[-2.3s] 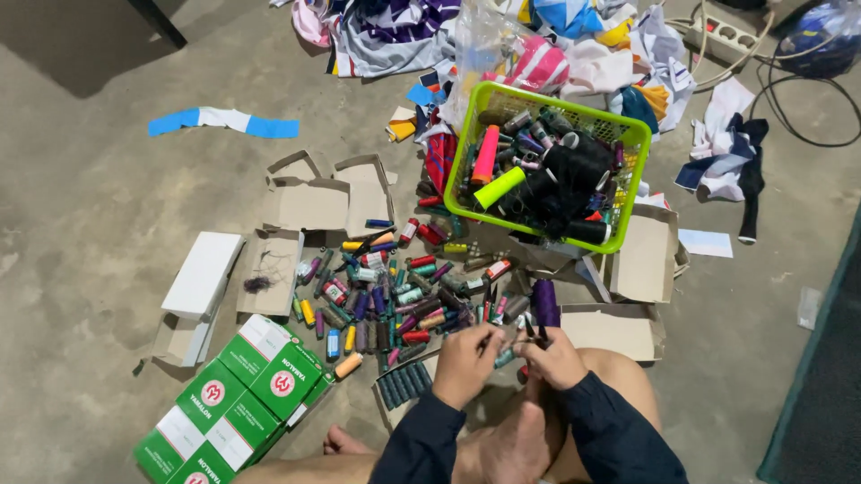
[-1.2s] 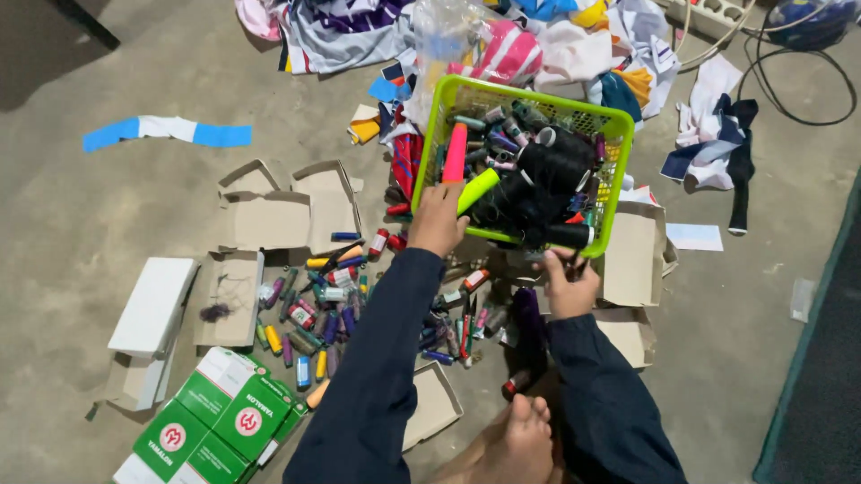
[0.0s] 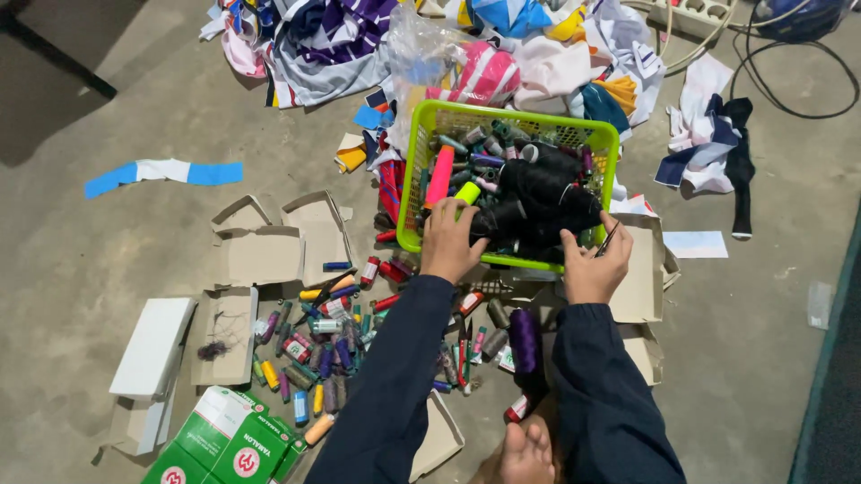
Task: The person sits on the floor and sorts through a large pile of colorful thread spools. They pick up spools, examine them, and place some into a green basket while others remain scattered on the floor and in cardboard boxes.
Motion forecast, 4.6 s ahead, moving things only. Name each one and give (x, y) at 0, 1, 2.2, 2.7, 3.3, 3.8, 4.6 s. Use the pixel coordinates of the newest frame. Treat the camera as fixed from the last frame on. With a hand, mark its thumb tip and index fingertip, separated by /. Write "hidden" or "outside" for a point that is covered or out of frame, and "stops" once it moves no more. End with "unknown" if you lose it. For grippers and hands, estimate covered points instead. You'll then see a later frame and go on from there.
black thread snips: (605, 243) (613, 244) (564, 248) (568, 246) (589, 242) (565, 242) (589, 248)
large navy thread cone: (549, 234) (549, 234) (544, 239) (531, 238) (538, 216) (528, 216) (499, 175)
large black thread cone: (535, 184) (535, 184) (550, 196) (539, 198) (462, 172) (447, 173) (440, 173)
slim black thread cone: (498, 218) (460, 192) hidden hidden (474, 214) hidden hidden
neon yellow thread cone: (464, 198) hidden (442, 221) stops
left hand: (485, 238)/(474, 211) (465, 213)/(433, 207) (518, 205)/(532, 162) (521, 216)/(518, 175) (458, 204)/(439, 161) (498, 238)/(517, 183) (498, 201)/(478, 180)
right hand: (566, 233)/(600, 214) (575, 225)/(593, 230) (525, 242)/(553, 226) (531, 238)/(553, 232) (554, 228)/(569, 231) (546, 243)/(550, 230) (566, 257)/(572, 238)

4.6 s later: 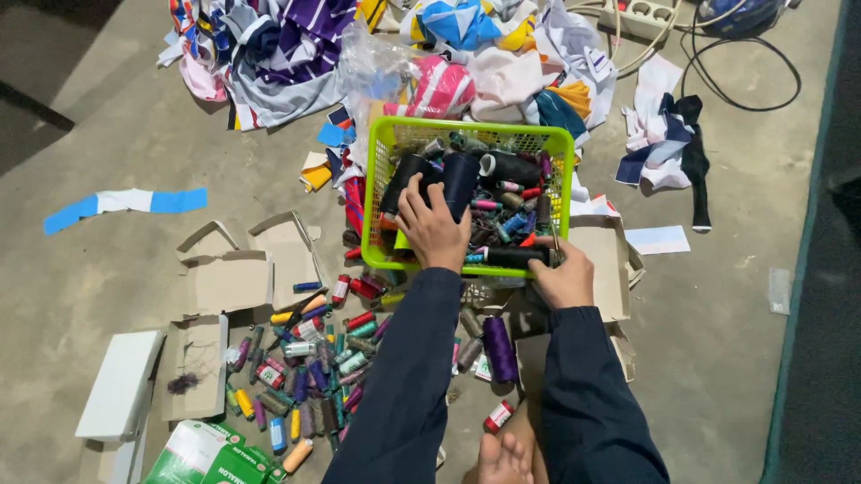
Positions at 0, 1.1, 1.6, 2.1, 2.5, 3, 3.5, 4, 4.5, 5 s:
black thread snips: (556, 249) (512, 250) (548, 243) (586, 239) (562, 246) (518, 374) outside outside outside (436, 483)
large navy thread cone: (459, 183) (448, 176) (465, 184) (466, 184) (475, 189) stops
small teal thread spool: hidden hidden (515, 228) (549, 221) (530, 224) (462, 355) outside outside outside outside
left hand: (463, 209)/(439, 189) (458, 197)/(424, 184) (473, 224)/(470, 221) (472, 225)/(471, 219) (450, 347)/(449, 341) (333, 467)/(338, 460) outside/(344, 483) outside outside outside
right hand: (534, 260)/(539, 240) (503, 253)/(501, 238) (520, 246)/(528, 243) (563, 224)/(562, 225) (537, 234)/(539, 227) (484, 370)/(489, 359) outside outside outside/(402, 482) outside/(411, 482)

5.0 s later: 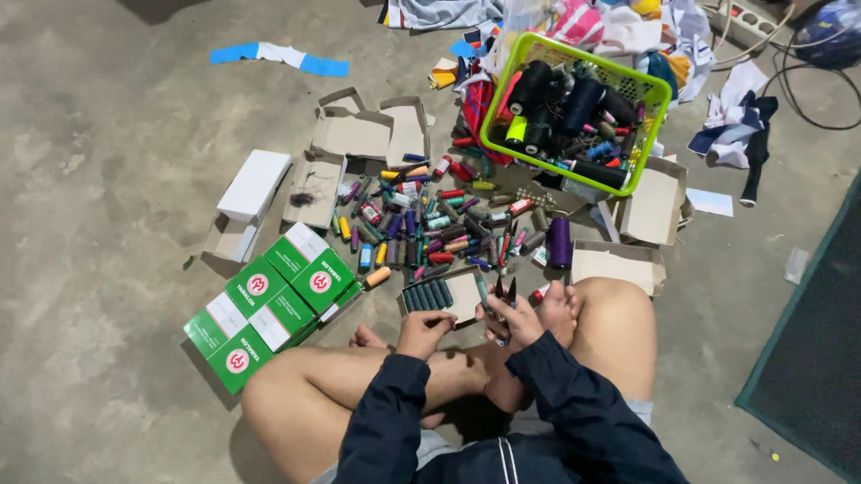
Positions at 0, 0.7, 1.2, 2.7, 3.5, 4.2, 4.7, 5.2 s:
black thread snips: (506, 293) (481, 311) (486, 304) (661, 131) (508, 251) (487, 278) stops
small teal thread spool: (483, 290) (453, 316) (459, 304) hidden (624, 143) stops
left hand: (452, 320)/(455, 313) (449, 320)/(455, 300) (435, 320)/(428, 272) (408, 283)/(409, 284) (408, 294)/(395, 283) (413, 280)/(409, 277) (413, 281)/(406, 284) (417, 280)/(409, 275)
right hand: (487, 296)/(484, 291) (452, 320)/(452, 308) (459, 310)/(459, 295) (635, 134)/(643, 131) (502, 256)/(501, 245) (486, 288)/(493, 277) (485, 292)/(490, 279) (483, 285)/(495, 273)

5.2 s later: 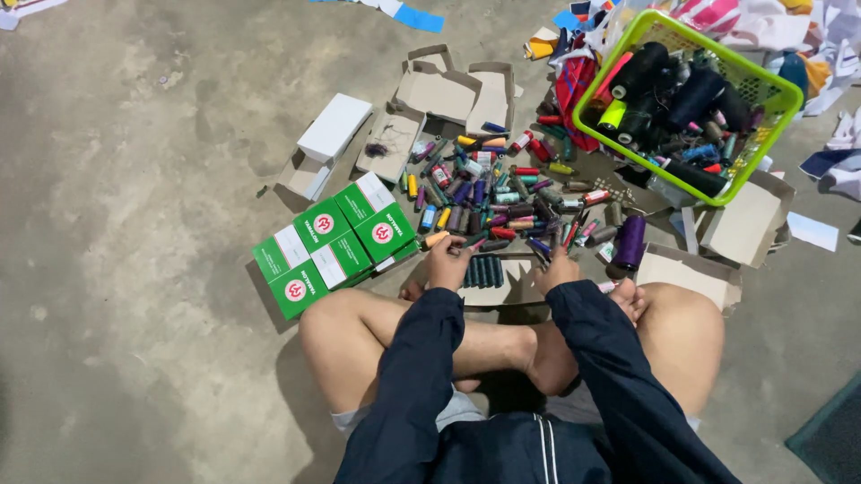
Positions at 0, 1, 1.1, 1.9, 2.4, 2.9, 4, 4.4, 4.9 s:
black thread snips: (542, 257) (527, 257) (529, 255) (549, 250) (517, 269) stops
small dark green thread spool: (472, 241) (492, 264) (493, 261) (536, 257) (508, 271) (507, 271) (500, 268) stops
cardboard tray with thread scraps: (389, 142) (389, 142) (389, 142) (389, 142) (389, 142) (389, 142) (383, 124) stops
left hand: (474, 250)/(467, 244) (495, 273)/(490, 253) (499, 274)/(494, 244) (459, 246)/(461, 242) (462, 261)/(449, 250) (461, 263)/(455, 252) (366, 154)/(361, 153) (364, 156)/(354, 156) (383, 201)/(375, 184)
right hand: (539, 268)/(553, 259) (507, 267)/(510, 257) (508, 266)/(510, 257) (527, 253)/(530, 257) (518, 273)/(522, 274) (515, 267)/(517, 268) (513, 276)/(523, 273) stops

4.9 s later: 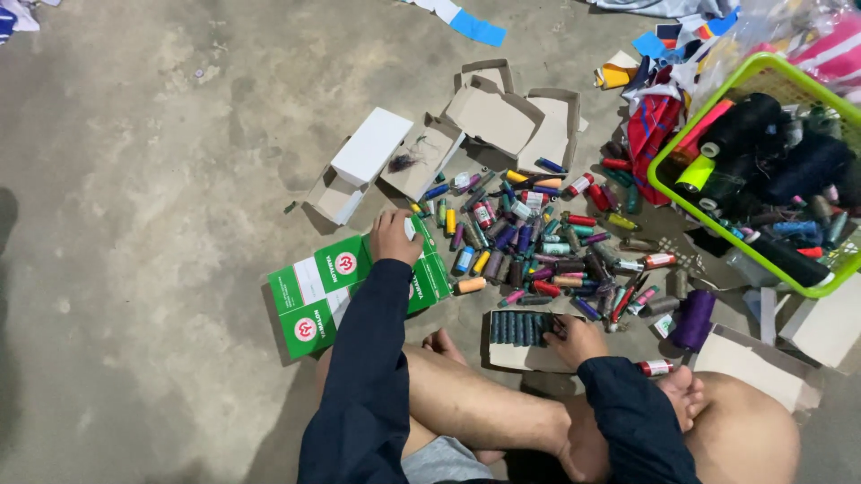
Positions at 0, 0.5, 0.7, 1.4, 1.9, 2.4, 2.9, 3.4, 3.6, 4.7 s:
black thread snips: (556, 328) (557, 328) (556, 328) (558, 326) (556, 325) (555, 328) (556, 321) (571, 333) (567, 342) (644, 309)
cardboard tray with thread scraps: (421, 159) (421, 159) (430, 142) (432, 140) (422, 134) stops
left hand: (417, 236)/(411, 216) (435, 212)/(423, 203) (441, 205)/(430, 192) (455, 199)/(457, 193) (444, 185)/(438, 158) (447, 191)/(454, 176) (475, 241)/(476, 221) (529, 334)/(529, 308) (530, 336)/(531, 317) (499, 313)/(500, 310)
right hand: (546, 334)/(558, 328) (547, 332)/(558, 330) (547, 331)/(559, 329) (548, 331)/(556, 324) (549, 333)/(553, 318) (547, 333)/(553, 320) (547, 326)/(555, 326) (550, 338)/(553, 328) (540, 349)/(547, 337) (614, 308)/(619, 295)

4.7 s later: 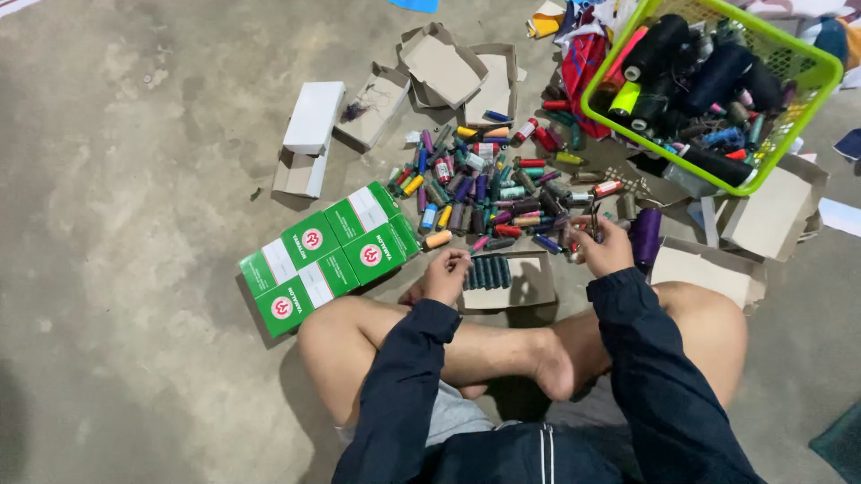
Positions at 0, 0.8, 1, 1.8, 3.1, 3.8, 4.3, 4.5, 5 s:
black thread snips: (595, 229) (561, 227) (579, 223) (625, 218) (609, 241) (585, 225) stops
left hand: (467, 260)/(467, 258) (461, 235)/(459, 227) (468, 233)/(467, 229) (459, 220)/(456, 211) (531, 234)/(538, 217) (470, 228)/(449, 195) (442, 229)/(430, 212) (453, 235)/(448, 224) (496, 194)/(487, 168)
right hand: (568, 233)/(571, 221) (553, 231)/(560, 228) (566, 229)/(582, 221) (626, 205)/(627, 203) (584, 242)/(598, 232) (591, 241)/(590, 226) (538, 233)/(540, 212) (537, 247)/(536, 234) (535, 245)/(535, 236)

